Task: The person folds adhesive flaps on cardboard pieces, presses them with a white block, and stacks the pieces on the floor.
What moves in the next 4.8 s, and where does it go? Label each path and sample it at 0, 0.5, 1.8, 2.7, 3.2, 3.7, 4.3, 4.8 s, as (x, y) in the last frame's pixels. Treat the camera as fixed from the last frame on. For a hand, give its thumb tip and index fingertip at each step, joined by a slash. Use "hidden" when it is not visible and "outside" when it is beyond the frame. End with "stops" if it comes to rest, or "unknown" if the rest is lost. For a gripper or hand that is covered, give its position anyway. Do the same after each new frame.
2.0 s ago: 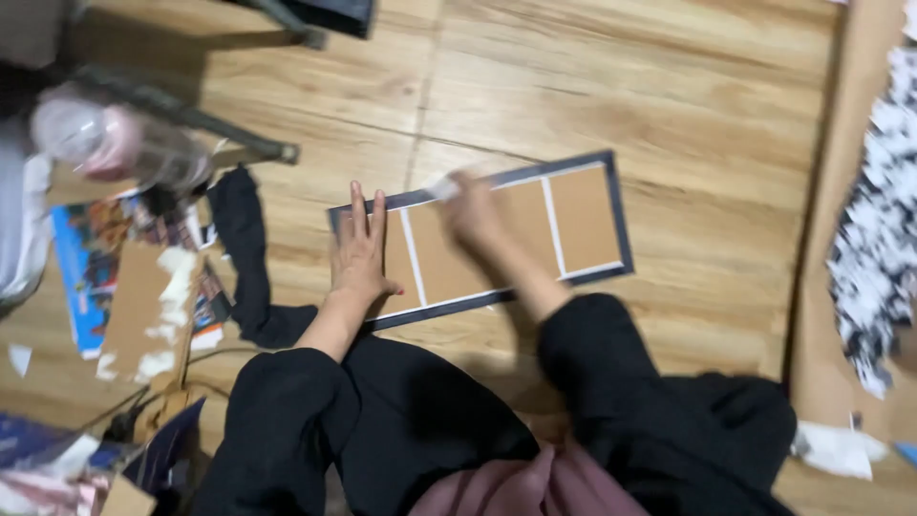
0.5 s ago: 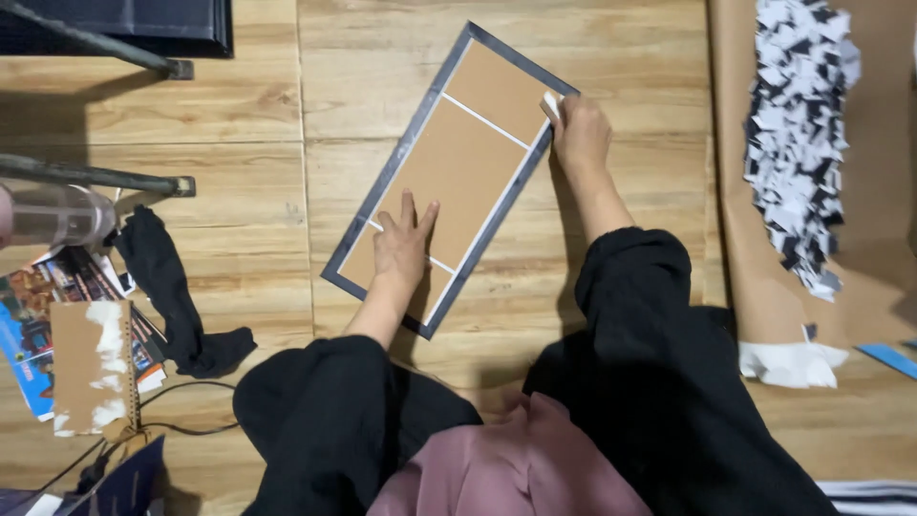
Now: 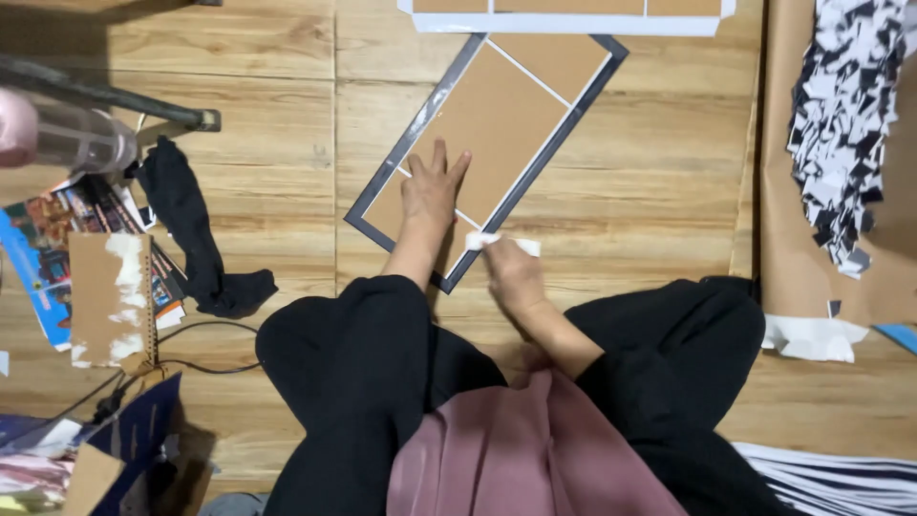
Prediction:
black-covered cardboard piece: (484, 151) (489, 144) (432, 142) outside hidden hidden (444, 199) (449, 196)
small white block: (502, 245) (514, 183) (610, 264) stops
left hand: (449, 222)/(465, 155) (413, 233)/(428, 176) (267, 149)/(270, 153) (333, 146)/(311, 130) (347, 207)/(278, 152) (292, 43)/outside (312, 211)/(310, 206) (313, 196)/(305, 180)
right hand: (488, 255)/(484, 247) (523, 197)/(525, 191) (598, 111)/(610, 106) outside unknown

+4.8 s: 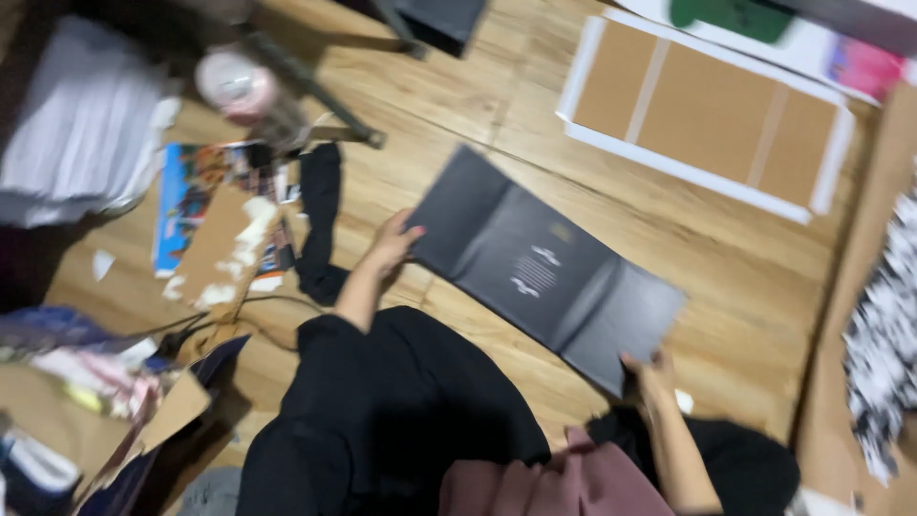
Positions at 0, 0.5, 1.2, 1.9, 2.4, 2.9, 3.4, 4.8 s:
black-covered cardboard piece: (542, 269) outside outside outside outside (597, 122) (602, 281) (268, 214)
stack of black covers: (423, 20) (423, 20) (423, 20) outside outside (614, 129) (621, 302) (270, 227)
right hand: (621, 345)/(644, 340) (727, 6)/outside outside outside/(493, 4) outside (640, 196)/(672, 221) (678, 428)/(695, 421) (381, 237)/(390, 212)

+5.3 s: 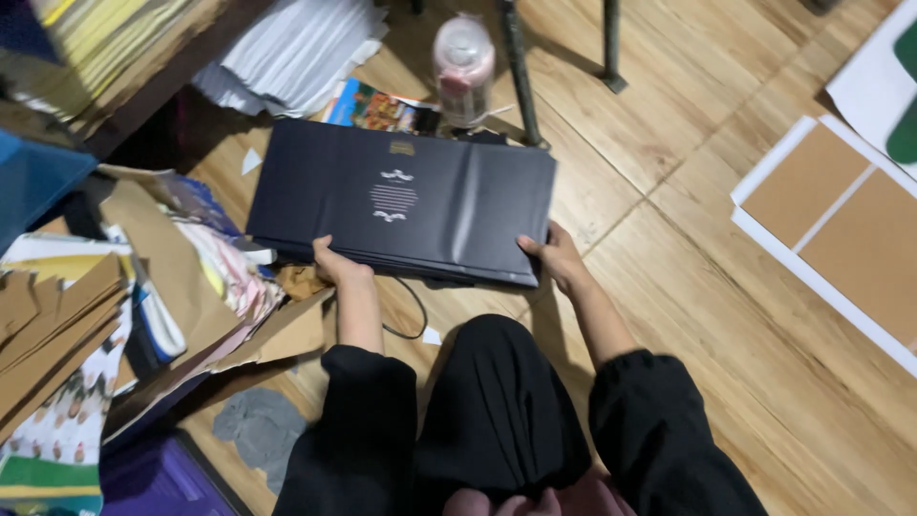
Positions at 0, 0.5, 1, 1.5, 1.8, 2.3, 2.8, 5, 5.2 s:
black-covered cardboard piece: (401, 198) (427, 196) stops
cardboard piece with white flaps: (867, 251) (867, 251) (867, 251) (867, 251) (867, 251) (885, 245) (885, 248) (749, 375) (749, 375)
stack of black covers: (401, 206) (426, 203) stops
clear bottle with pink lid: (464, 72) (464, 72) (464, 72) (464, 72) (464, 72) (464, 72) (464, 72) (406, 17) (387, 47)
left hand: (331, 227)/(326, 236) (616, 324)/(602, 275) (606, 355)/(648, 326) (597, 332)/(598, 275) (685, 322)/(687, 266) (743, 215)/(726, 173) (780, 247)/(801, 216) (420, 17)/outside (414, 13)/(363, 4)
right hand: (512, 244)/(527, 229) (733, 393)/(767, 383) outside outside outside outside outside unknown

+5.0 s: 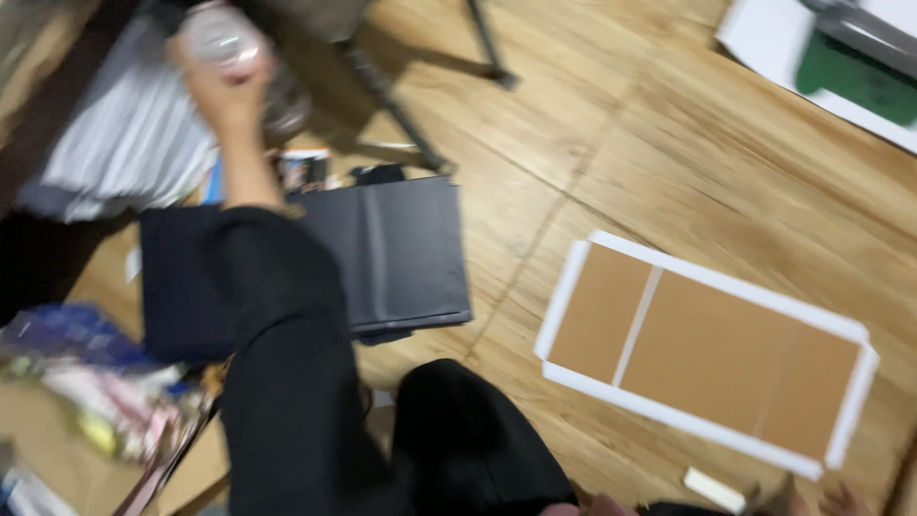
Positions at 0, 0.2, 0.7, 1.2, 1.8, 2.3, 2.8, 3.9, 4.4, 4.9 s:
small white block: (714, 489) (714, 489) (714, 489) (714, 489) (714, 489) (714, 489) (714, 489) (707, 471) (679, 291) (676, 396)
cardboard piece with white flaps: (705, 353) (705, 353) (701, 345) (682, 337) (673, 348) (666, 359) (626, 272) (611, 266) (587, 269) (607, 283)
clear bottle with pink lid: (246, 69) (258, 109) stops
left hand: (259, 67)/(179, 40) (243, 70)/(171, 82) (686, 325)/(712, 277) (659, 301)/(671, 257) (638, 287)/(654, 266) (626, 276)/(635, 274) (666, 226)/(672, 213) (666, 331)/(687, 298) (636, 309)/(660, 290) (644, 315)/(675, 292)

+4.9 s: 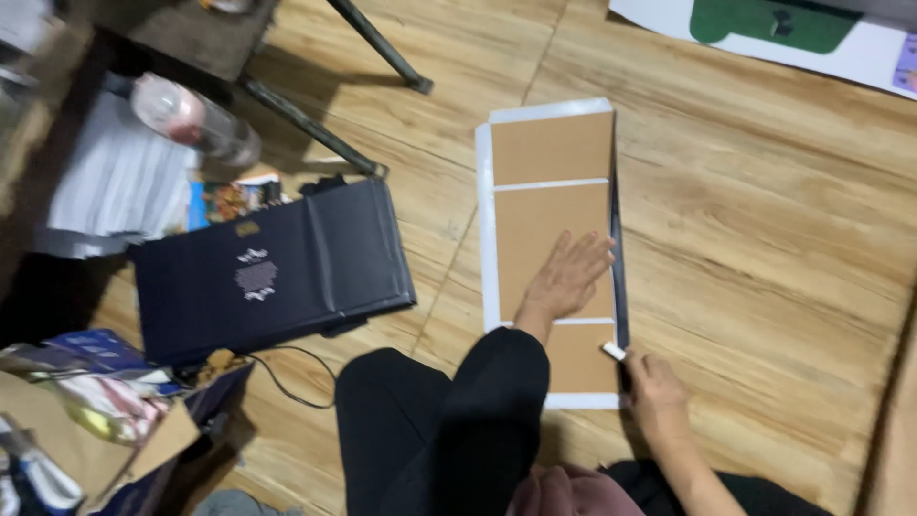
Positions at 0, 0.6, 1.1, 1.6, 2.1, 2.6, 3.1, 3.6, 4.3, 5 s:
small white block: (615, 351) (614, 279) (616, 251) (618, 333) (609, 150) (597, 140) (595, 109) (603, 205) (620, 280) (597, 202)
left hand: (589, 279)/(613, 253) (586, 274)/(611, 241) (587, 275)/(609, 237) (595, 244)/(619, 213) (597, 247)/(609, 215) (596, 244)/(607, 212) (597, 242)/(606, 211) (596, 250)/(608, 216) (583, 268)/(619, 246) (572, 259)/(564, 215)
right hand: (633, 370)/(625, 347) (631, 304)/(623, 287) (626, 271)/(622, 262) (635, 352)/(627, 339) (614, 176)/(615, 169) (609, 151)/(608, 140) (610, 136)/(607, 130) (608, 220)/(604, 216) (632, 301)/(630, 292) (616, 217)/(607, 209)

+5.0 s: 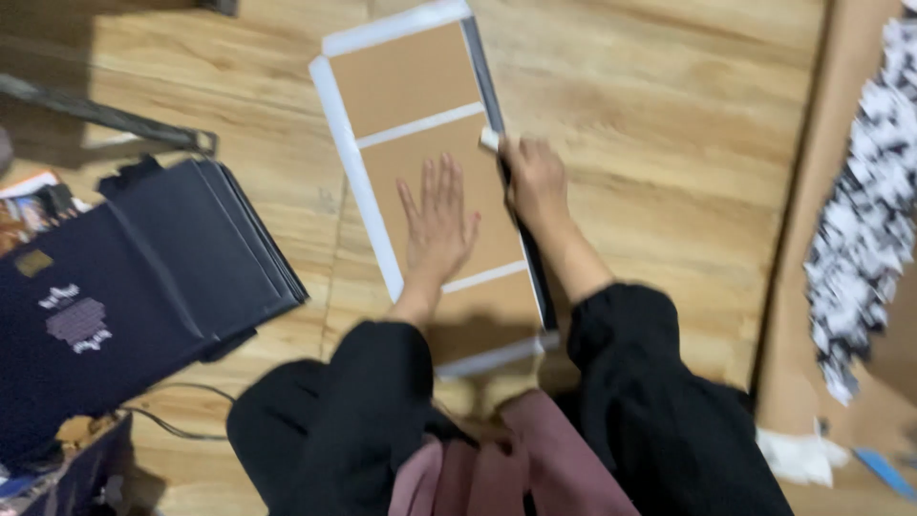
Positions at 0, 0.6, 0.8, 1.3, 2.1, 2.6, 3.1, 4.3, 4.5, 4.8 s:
small white block: (493, 140) (538, 293) (530, 248) (489, 140) (720, 308) (729, 325) (729, 325) (530, 246) (531, 284) (548, 272)
cardboard piece with white flaps: (437, 198) (438, 199) (435, 201) (437, 202) (438, 202) (612, 235) (471, 213) (427, 214) stops
left hand: (478, 211)/(459, 163) (472, 208)/(450, 164) (471, 207)/(450, 164) (472, 206)/(453, 163) (512, 261)/(535, 247) (640, 78)/(587, 47) (519, 274)/(543, 220) (503, 281)/(514, 228) (503, 282)/(513, 226) (504, 280)/(510, 218)
right hand: (516, 157)/(505, 149) (557, 303)/(542, 292) (546, 258)/(536, 251) (513, 155)/(502, 145) (704, 305)/(763, 300) (783, 334)/(672, 275) (554, 304)/(576, 275) (540, 256)/(539, 246) (543, 296)/(538, 287) (555, 292)/(554, 285)

